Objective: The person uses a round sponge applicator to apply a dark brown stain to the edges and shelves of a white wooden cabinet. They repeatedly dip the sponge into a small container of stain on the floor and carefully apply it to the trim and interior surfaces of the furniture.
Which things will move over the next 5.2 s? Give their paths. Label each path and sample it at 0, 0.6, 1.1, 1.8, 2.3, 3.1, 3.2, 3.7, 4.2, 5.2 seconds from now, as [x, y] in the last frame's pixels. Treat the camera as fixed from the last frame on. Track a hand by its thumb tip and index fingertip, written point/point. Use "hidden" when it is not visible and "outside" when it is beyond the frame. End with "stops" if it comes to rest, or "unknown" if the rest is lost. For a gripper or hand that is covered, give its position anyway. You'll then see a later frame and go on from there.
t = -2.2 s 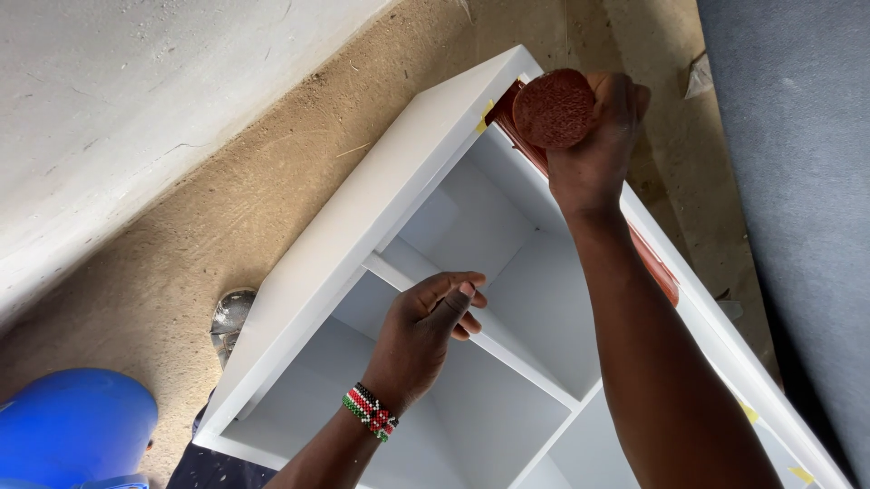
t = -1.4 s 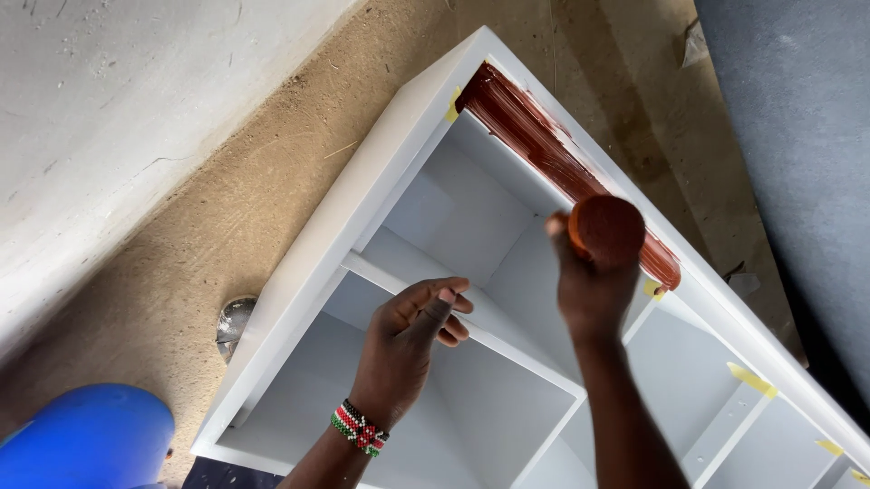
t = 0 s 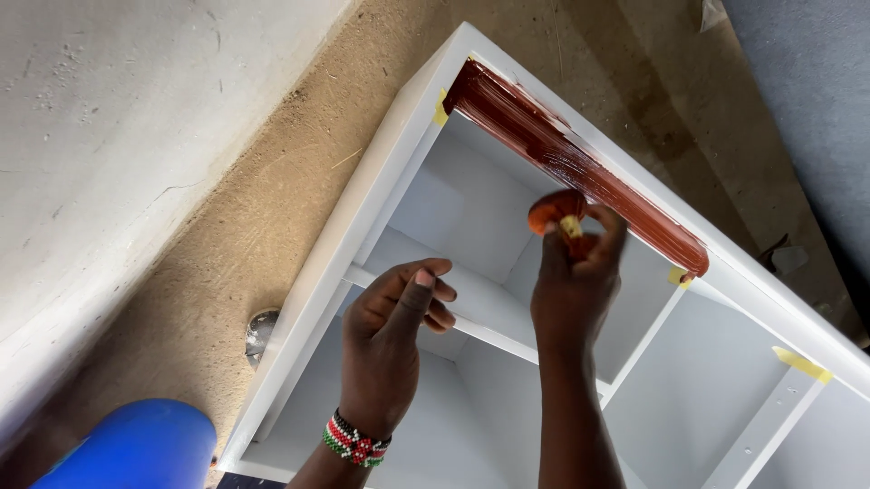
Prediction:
round stained sponge applicator: [563, 219] [478, 107] [481, 106] [560, 174] [692, 271] [690, 268] [726, 290] [751, 307] [598, 184] [732, 299]
left hand: [423, 271]/[451, 269] [405, 263]/[435, 258] [432, 272]/[461, 270] [479, 291]/[500, 283] [522, 288]/[540, 283] [678, 356]/[673, 349] [692, 366]/[684, 359] [700, 381]/[693, 375] [503, 305]/[519, 295] [738, 427]/[729, 418]
right hand: [558, 230]/[582, 217] [501, 140]/[481, 85] [505, 142]/[496, 81] [572, 194]/[571, 179] [712, 272]/[710, 278] [706, 288]/[703, 269] [739, 309]/[727, 301] [758, 312]/[761, 304] [611, 176]/[592, 178] [745, 313]/[732, 309]

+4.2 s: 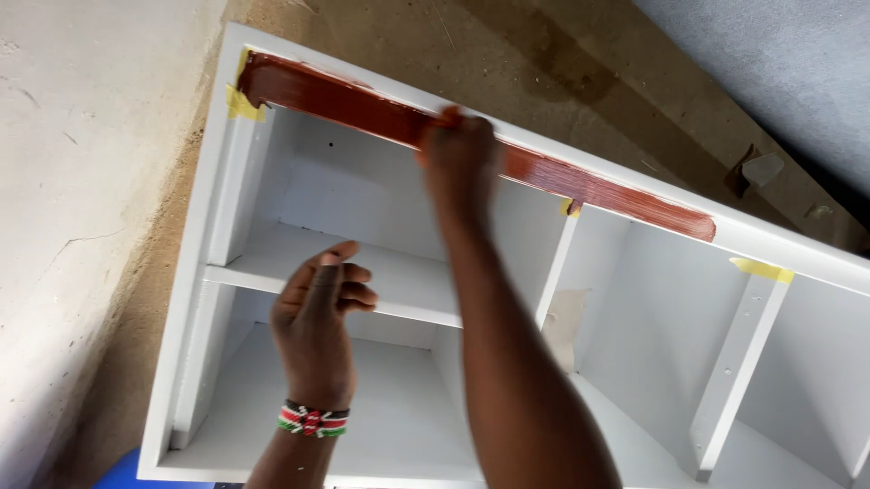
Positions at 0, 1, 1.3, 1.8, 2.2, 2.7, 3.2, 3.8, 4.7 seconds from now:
round stained sponge applicator: [438, 132] [640, 214] [746, 252] [714, 238] [685, 225] [757, 261] [595, 269] outside [409, 425]
left hand: [329, 260]/[353, 249] [607, 329]/[614, 326] [701, 339]/[702, 337] [662, 360]/[659, 351] [708, 364]/[701, 357] [687, 365]/[689, 359] [562, 417]/[567, 394] outside outside
right hand: [443, 120]/[433, 127] [657, 225]/[643, 224] [763, 268]/[742, 262] [668, 226]/[652, 213] [692, 240]/[681, 223] [795, 252]/[783, 267] [602, 256]/[621, 272] outside [410, 428]/[408, 409]

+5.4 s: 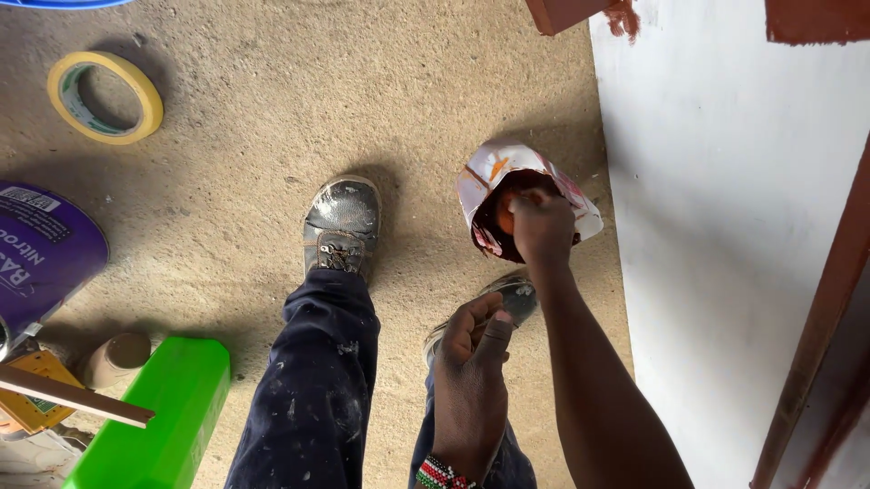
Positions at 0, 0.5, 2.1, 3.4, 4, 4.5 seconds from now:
round stained sponge applicator: [511, 208] [506, 220] outside outside outside outside
left hand: [503, 317]/[505, 298] [485, 304]/[498, 294] outside outside outside outside
right hand: [513, 205]/[514, 203] [516, 219]/[517, 224] outside/[754, 483] outside outside outside

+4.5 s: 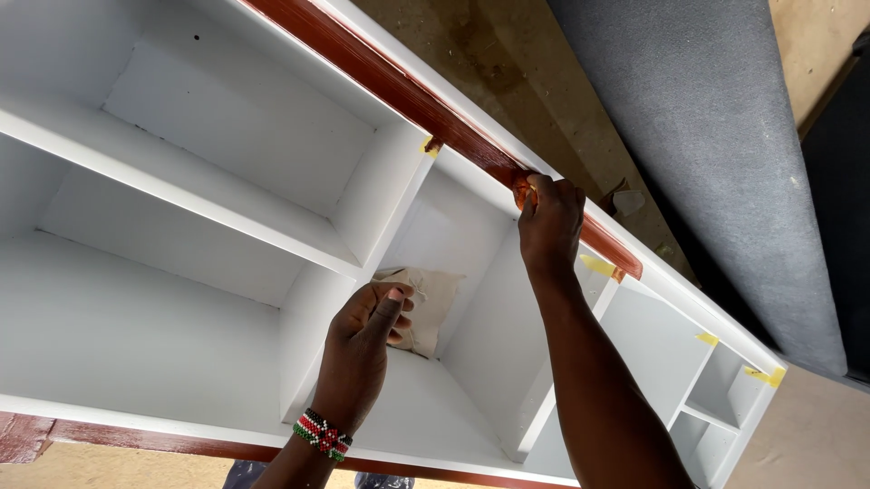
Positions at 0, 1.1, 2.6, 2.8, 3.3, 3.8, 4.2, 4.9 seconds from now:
round stained sponge applicator: [525, 193] [444, 128] [515, 175] [449, 122] [309, 16] outside outside [274, 67]
left hand: [393, 291]/[415, 299] [424, 296]/[439, 299] [388, 253]/[404, 252] [313, 228]/[341, 228] [134, 121]/[201, 116] outside/[78, 139] outside/[87, 172] [43, 225]/[123, 187]
right hand: [535, 197]/[529, 178] [469, 139]/[459, 136] [524, 175]/[517, 170] [459, 126]/[452, 122] outside/[312, 2] outside outside [275, 65]/[275, 42]

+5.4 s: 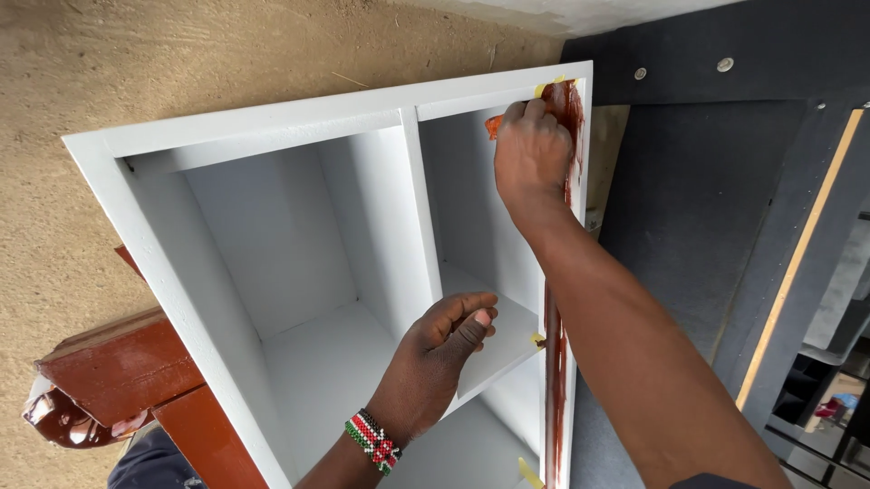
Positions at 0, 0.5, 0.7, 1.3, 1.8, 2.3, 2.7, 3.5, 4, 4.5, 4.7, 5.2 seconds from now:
round stained sponge applicator: [496, 126] [482, 228] [480, 198] [471, 148] [465, 227] [489, 323] [481, 443] [514, 488] [505, 313] [511, 228] [516, 248] [511, 285]
left hand: [482, 314]/[502, 307] [482, 278]/[481, 272] [507, 234]/[502, 230] [495, 186]/[490, 195] [470, 187]/[478, 184] [463, 355]/[461, 348] [423, 474]/[421, 484] outside/[435, 471] [478, 343]/[478, 326] [502, 265]/[501, 239] [500, 252]/[503, 224] [512, 282]/[510, 259]
right hand: [533, 131]/[523, 126] [483, 230]/[491, 237] [476, 201]/[486, 198] [466, 148]/[495, 114] [468, 236]/[473, 230] [503, 335]/[498, 329] [496, 449]/[485, 464] outside/[520, 488] [512, 313]/[502, 312] [517, 230]/[513, 231] [519, 256]/[515, 253] [513, 292]/[513, 289]

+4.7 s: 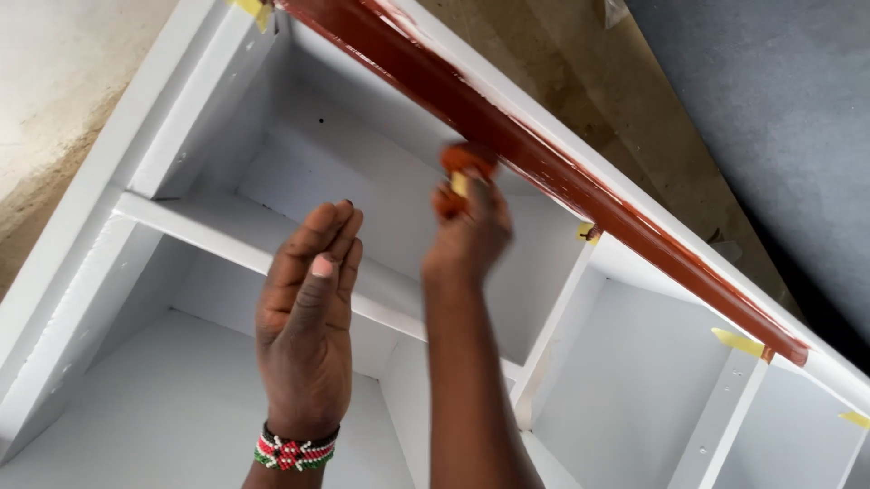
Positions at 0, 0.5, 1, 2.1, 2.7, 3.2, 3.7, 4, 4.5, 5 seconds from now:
round stained sponge applicator: [465, 168] [492, 213] [571, 229] [566, 220] [572, 228] [432, 166] [555, 304] [603, 334] [641, 414] [687, 448]
left hand: [328, 266]/[332, 214] [404, 266]/[405, 227] [467, 285]/[470, 249] [451, 281]/[458, 254] [430, 275]/[438, 245] [394, 269]/[400, 246] [463, 309]/[474, 301] [531, 332]/[544, 329] [629, 434]/[626, 400] outside/[678, 448]
right hand: [473, 174]/[471, 173] [498, 220]/[503, 213] [572, 242]/[582, 234] [555, 240]/[555, 216] [571, 245]/[565, 227] [446, 181]/[448, 155] [567, 321]/[573, 322] [615, 357]/[618, 339] [646, 438]/[651, 423] [696, 463]/[689, 452]

